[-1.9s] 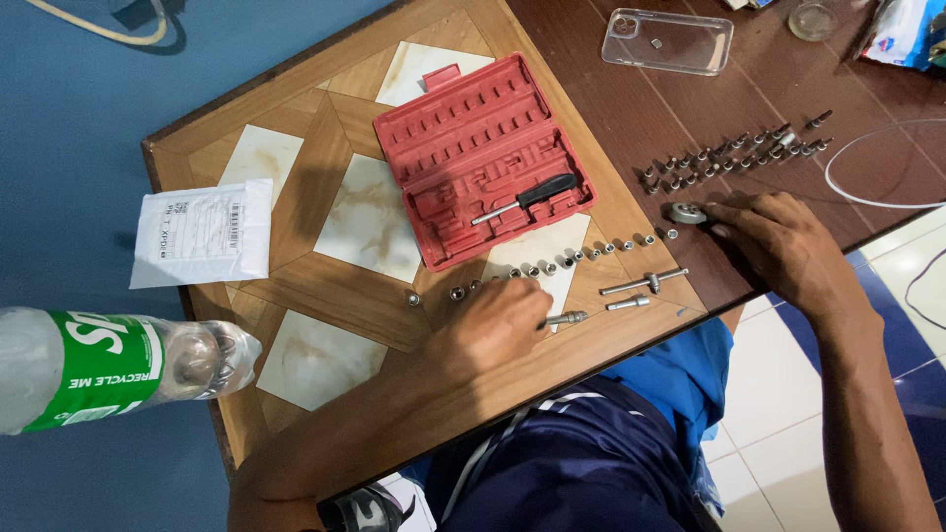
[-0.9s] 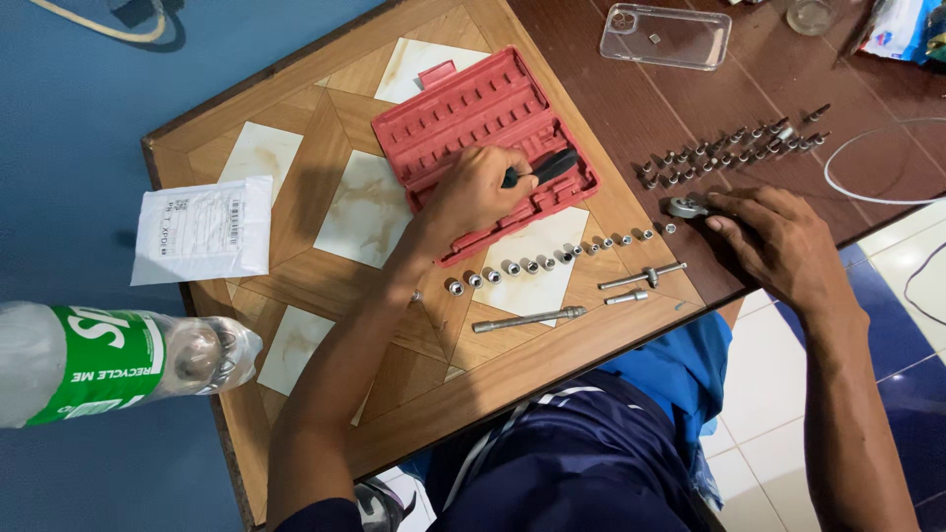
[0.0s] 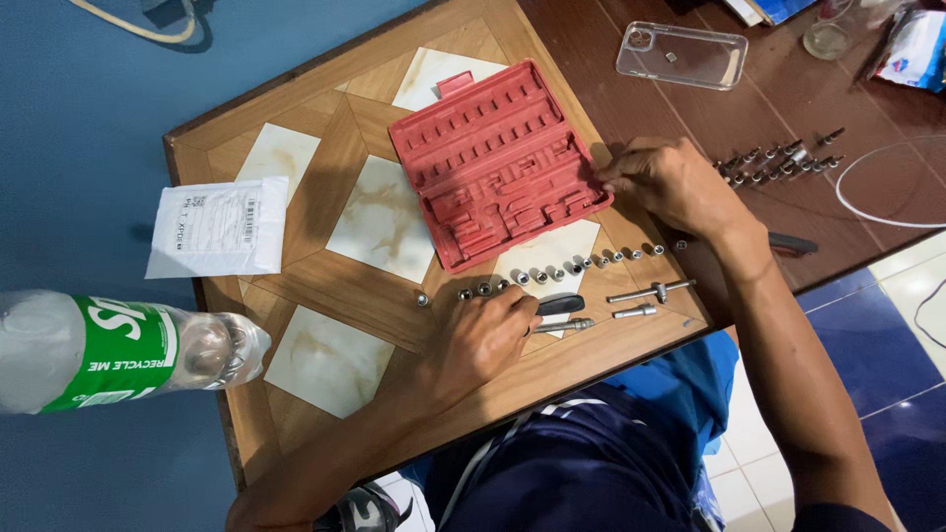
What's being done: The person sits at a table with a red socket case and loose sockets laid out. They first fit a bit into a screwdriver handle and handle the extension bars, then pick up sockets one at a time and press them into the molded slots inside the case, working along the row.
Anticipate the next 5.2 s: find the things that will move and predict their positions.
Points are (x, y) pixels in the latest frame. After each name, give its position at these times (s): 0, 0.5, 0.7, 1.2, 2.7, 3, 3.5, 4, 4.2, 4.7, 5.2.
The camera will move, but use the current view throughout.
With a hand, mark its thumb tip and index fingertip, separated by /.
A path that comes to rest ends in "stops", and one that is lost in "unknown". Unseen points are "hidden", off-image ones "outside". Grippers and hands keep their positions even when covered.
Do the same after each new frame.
small black cloth: (528, 209) (532, 224) (568, 191) (585, 187) (540, 190) (560, 184) (511, 203) (531, 205) (522, 213) (528, 218) (514, 230)
left hand: (535, 324)/(534, 305) (543, 240)/(541, 232) (580, 202)/(583, 183) (587, 187)/(593, 176) (544, 182)/(546, 183) (555, 184)/(563, 178) (507, 195)/(521, 193) (517, 203)/(527, 199) (504, 215)/(526, 212) (502, 230)/(530, 221) (507, 226)/(525, 226)
right hand: (609, 188)/(599, 175) (609, 187)/(597, 177) (613, 187)/(599, 176) (620, 188)/(604, 177) (594, 189)/(584, 151) (589, 191)/(583, 165) (591, 190)/(580, 168) (592, 191)/(581, 169) (593, 191)/(582, 166) (587, 181)/(582, 162) (588, 180)/(581, 161)

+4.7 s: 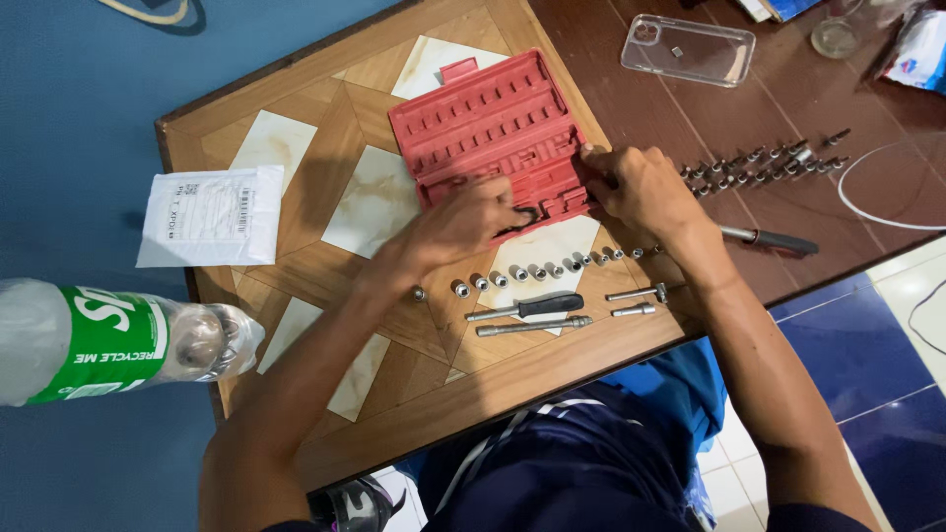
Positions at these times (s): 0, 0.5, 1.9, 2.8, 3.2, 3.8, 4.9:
small black cloth: (526, 216) (513, 227) (452, 248) (440, 212) (465, 212) (449, 217) (476, 180)
left hand: (500, 226)/(529, 219) (505, 223)/(524, 224) (452, 246)/(443, 234) (443, 208)/(432, 203) (456, 229)/(466, 219) (435, 235)/(451, 222) (477, 187)/(471, 194)

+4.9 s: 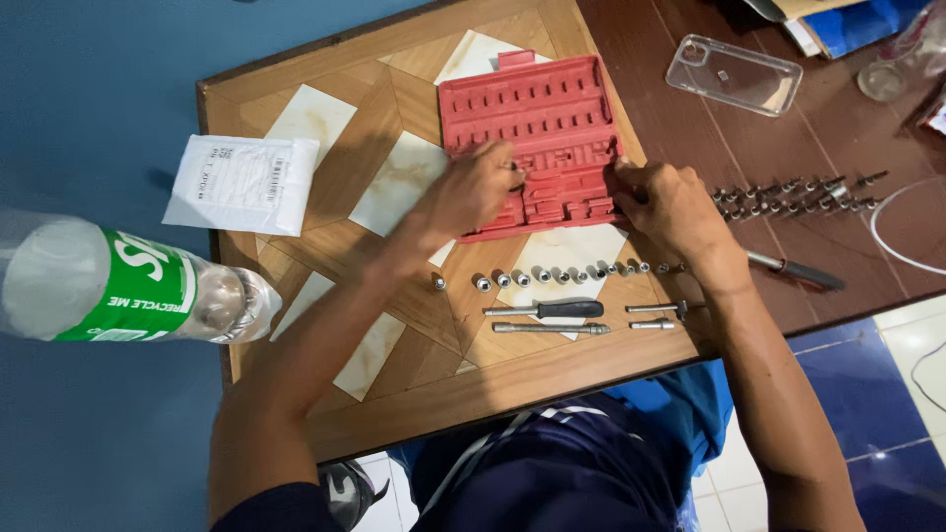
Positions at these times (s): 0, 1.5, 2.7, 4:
small black cloth: (516, 174) (509, 201) (588, 149) (593, 137)
left hand: (516, 181)/(508, 188) (494, 204)/(504, 207) (572, 155)/(576, 153) (578, 168)/(621, 129)

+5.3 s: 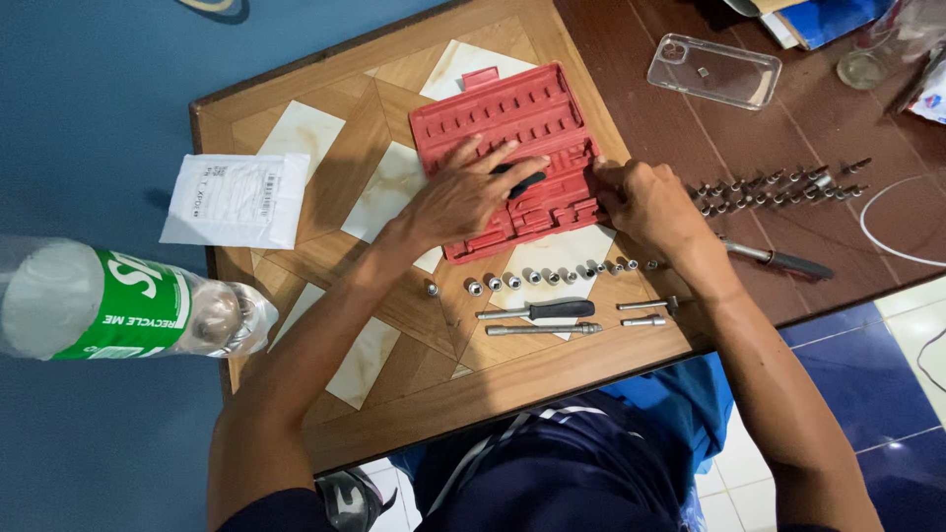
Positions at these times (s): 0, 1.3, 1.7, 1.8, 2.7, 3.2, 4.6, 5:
small black cloth: (522, 180) (570, 138) (477, 165) (479, 168) (492, 169) (470, 191) (444, 186) (436, 203)
left hand: (497, 187)/(538, 154) (547, 162)/(561, 147) (458, 186)/(474, 173) (461, 192)/(477, 180) (458, 201)/(487, 185) (440, 215)/(465, 202) (406, 216)/(451, 201) (406, 239)/(442, 223)

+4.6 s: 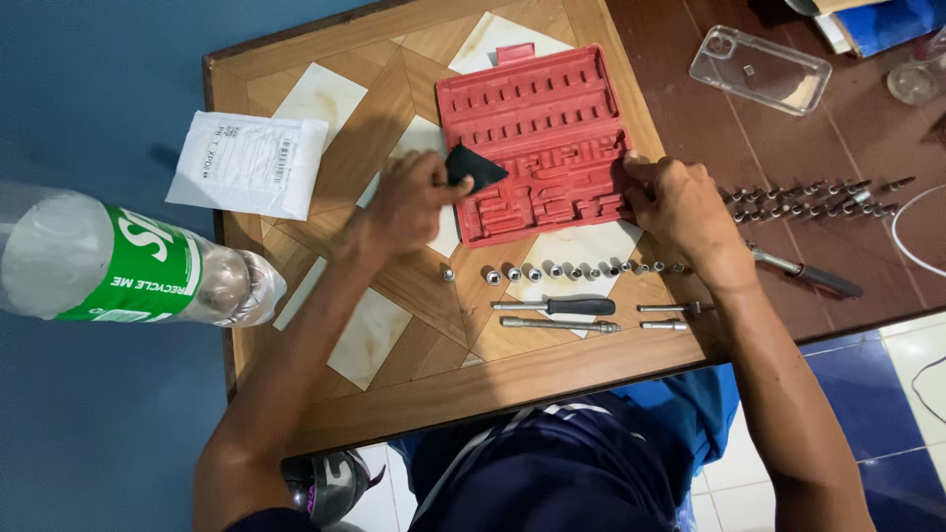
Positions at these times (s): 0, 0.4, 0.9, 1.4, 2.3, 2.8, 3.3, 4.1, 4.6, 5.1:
small black cloth: (471, 168) (462, 186) (466, 195) (446, 89) (505, 111) (548, 112) (573, 108) (578, 123) (547, 219) (555, 200)
left hand: (429, 196)/(478, 185) (428, 219)/(467, 207) (423, 227)/(465, 219) (407, 118)/(440, 92) (479, 138)/(498, 125) (506, 128)/(542, 119) (524, 121)/(569, 112) (543, 138)/(578, 139) (525, 228)/(530, 230) (540, 198)/(555, 194)
right hand: (628, 188)/(625, 166) (630, 188)/(626, 164) (625, 188)/(620, 169) (625, 191)/(622, 171) (626, 190)/(621, 169) (628, 188)/(623, 163) (618, 144)/(625, 133) (620, 140)/(629, 133) (619, 141)/(630, 133) (614, 146)/(632, 132)

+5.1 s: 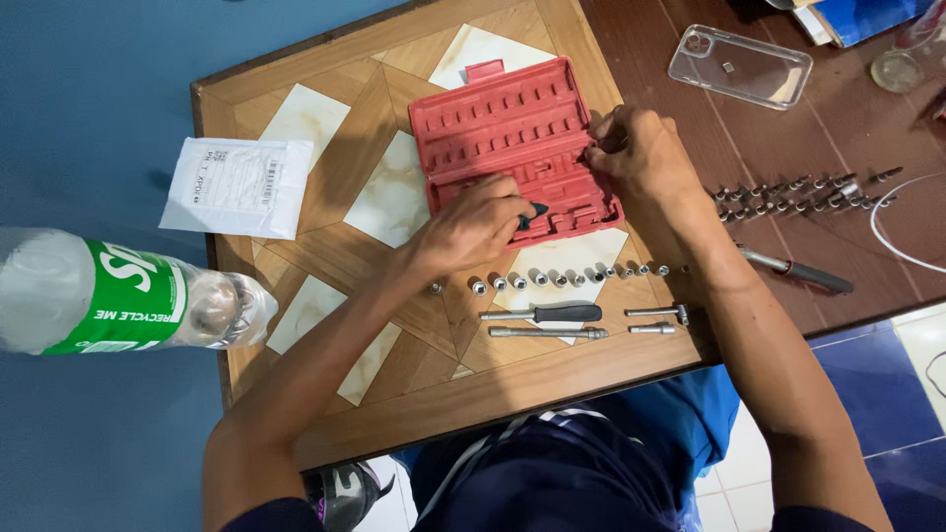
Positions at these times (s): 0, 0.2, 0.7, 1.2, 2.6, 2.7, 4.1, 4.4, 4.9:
small black cloth: (532, 213) (543, 210) (569, 206) (552, 194) (568, 193) (567, 189) (526, 123) (583, 118) (574, 104)
left hand: (518, 211)/(531, 208) (534, 216)/(546, 208) (574, 193)/(571, 194) (565, 205)/(565, 200) (554, 219)/(585, 208) (552, 215)/(589, 203) (511, 106)/(517, 107) (579, 113)/(576, 106) (563, 96)/(565, 95)
right hand: (590, 154)/(608, 139) (593, 154)/(611, 141) (591, 158)/(608, 144) (586, 160)/(606, 145) (588, 161)/(604, 149) (588, 158)/(604, 145) (588, 162)/(591, 117) (588, 170)/(584, 131) (587, 169)/(583, 123)

